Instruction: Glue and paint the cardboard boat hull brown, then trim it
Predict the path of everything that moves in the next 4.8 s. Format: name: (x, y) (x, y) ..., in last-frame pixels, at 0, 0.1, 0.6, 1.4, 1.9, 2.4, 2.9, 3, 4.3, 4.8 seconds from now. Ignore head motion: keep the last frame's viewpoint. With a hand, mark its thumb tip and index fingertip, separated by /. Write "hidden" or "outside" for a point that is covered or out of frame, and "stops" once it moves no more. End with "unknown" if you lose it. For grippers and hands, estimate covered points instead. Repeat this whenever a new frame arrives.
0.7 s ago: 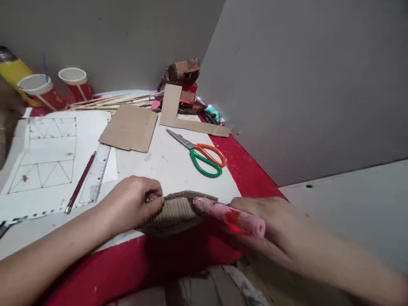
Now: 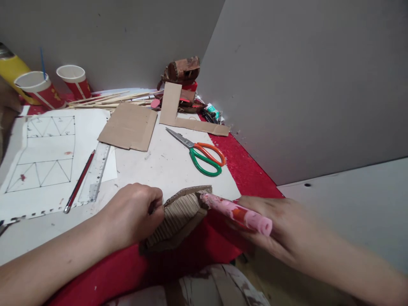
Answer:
cardboard boat hull: (178, 218) (179, 219) (176, 225) (184, 215) (187, 208) (184, 202) (167, 193) (160, 198) (162, 198) (164, 201)
pink hot glue gun: (239, 215) (243, 218) (231, 220) (266, 179) (231, 159) (229, 155) (221, 167) (217, 175) hidden (182, 177)
left hand: (155, 210)/(152, 219) (156, 212)/(151, 221) (183, 194)/(191, 201) (175, 187)/(178, 196) (188, 180)/(193, 175) (195, 175)/(188, 165) (151, 174)/(144, 169) (144, 178)/(134, 173) (145, 172)/(147, 162) (145, 171)/(144, 168)
right hand: (234, 218)/(247, 231) (236, 219)/(250, 233) (227, 223)/(242, 233) (227, 187)/(223, 158) (204, 168)/(200, 153) (203, 162)/(200, 152) (202, 177)/(193, 152) (201, 186)/(185, 160) unknown

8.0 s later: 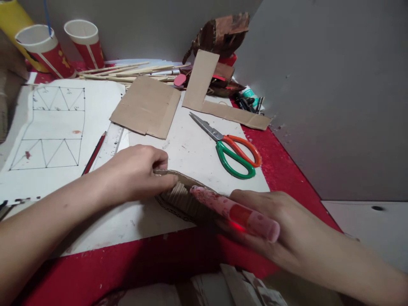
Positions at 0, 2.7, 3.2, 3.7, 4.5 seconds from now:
cardboard boat hull: (186, 200) (201, 200) (189, 188) (189, 190) (197, 192)
pink hot glue gun: (236, 214) (310, 172) stops
left hand: (172, 179)/(160, 181) (180, 231)/(188, 220) (189, 216)/(195, 210) (193, 211)/(192, 214) (186, 228)/(191, 215)
right hand: (225, 218)/(247, 230) (276, 223)/(246, 207) (220, 216)/(206, 217) (225, 216)/(212, 219) (238, 185)/(224, 185)

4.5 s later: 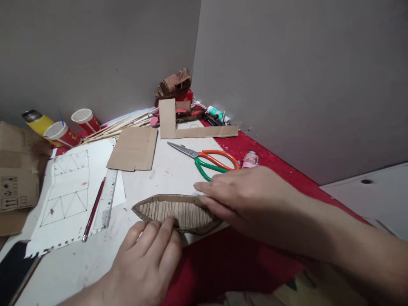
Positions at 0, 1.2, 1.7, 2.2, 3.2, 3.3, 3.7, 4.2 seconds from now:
cardboard boat hull: (177, 212) (174, 211) (177, 211) (175, 211) (169, 200) stops
left hand: (169, 247)/(177, 235) (179, 228)/(179, 220) (189, 232)/(189, 212) (194, 232)/(191, 213) (164, 220)/(172, 213) (165, 221)/(173, 213) (173, 226)/(178, 209) (189, 223)/(190, 202)
right hand: (205, 199)/(199, 201) (191, 208)/(199, 219) (203, 218)/(220, 230) (199, 218)/(211, 230) (214, 165)/(209, 156) (214, 162)/(211, 155) (207, 173)/(197, 168) (195, 214)/(185, 198)

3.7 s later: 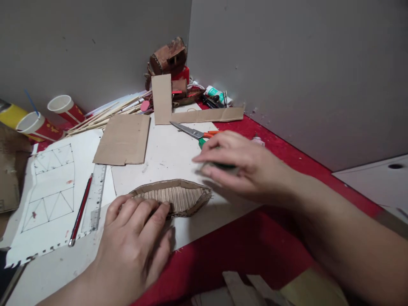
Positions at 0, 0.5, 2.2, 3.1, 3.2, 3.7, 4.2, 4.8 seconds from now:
cardboard boat hull: (167, 199) (165, 197) (161, 212) (163, 235) (163, 230) (152, 246) (158, 247) (159, 250)
left hand: (167, 227)/(172, 208) (186, 222)/(186, 197) (128, 230)/(137, 218) (118, 211)/(125, 205) (122, 205)/(125, 193) (132, 209)/(146, 200) (137, 212)/(152, 202) (141, 211)/(156, 209)
right hand: (204, 165)/(194, 159) (192, 213)/(180, 193) unknown

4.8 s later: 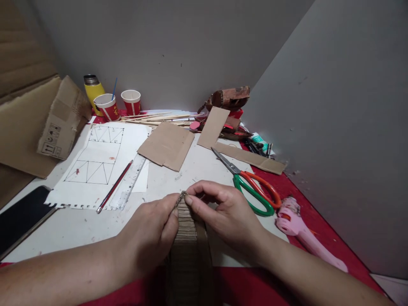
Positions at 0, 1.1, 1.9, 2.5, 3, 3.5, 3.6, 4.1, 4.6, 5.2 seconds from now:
cardboard boat hull: (189, 252) (183, 252) (179, 248) (175, 244) (163, 242) (160, 245) (157, 247) stops
pink hot glue gun: (300, 228) (300, 228) (300, 228) (297, 225) (295, 223) outside (292, 234) (241, 203) (235, 204) (267, 194)
left hand: (179, 209)/(190, 214) (181, 200)/(180, 215) (177, 193)/(175, 210) (178, 189)/(172, 204) (178, 190)/(172, 195) (180, 193)/(174, 201) (179, 195)/(174, 204) (180, 199)/(179, 208) stops
right hand: (188, 197)/(185, 204) (187, 198)/(182, 201) (182, 199)/(184, 209) (231, 184)/(228, 187) (300, 232)/(299, 217) (380, 255)/(334, 232) (277, 239)/(260, 246) (226, 214)/(205, 196) (223, 214)/(200, 196) (227, 201)/(219, 188)

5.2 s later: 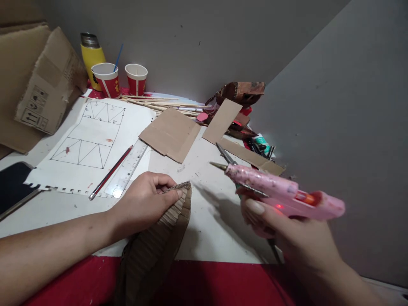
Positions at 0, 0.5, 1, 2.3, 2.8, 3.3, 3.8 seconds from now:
cardboard boat hull: (156, 243) (166, 251) (167, 253) (175, 246) (178, 249) (182, 229) (175, 207)
pink hot glue gun: (284, 196) (222, 189) (221, 188) (225, 196) (222, 196) (237, 183) (251, 178)
left hand: (185, 192)/(181, 203) (193, 199)/(191, 213) (191, 203)/(193, 218) (195, 192)/(193, 203) (195, 191)/(189, 206) (196, 182)/(191, 176) (181, 175)/(175, 166)
right hand: (237, 199)/(228, 184) (193, 196)/(194, 191) (194, 193)/(193, 185) (197, 208)/(191, 189) (196, 211)/(203, 203) (202, 196)/(208, 191) (213, 180)/(212, 177)

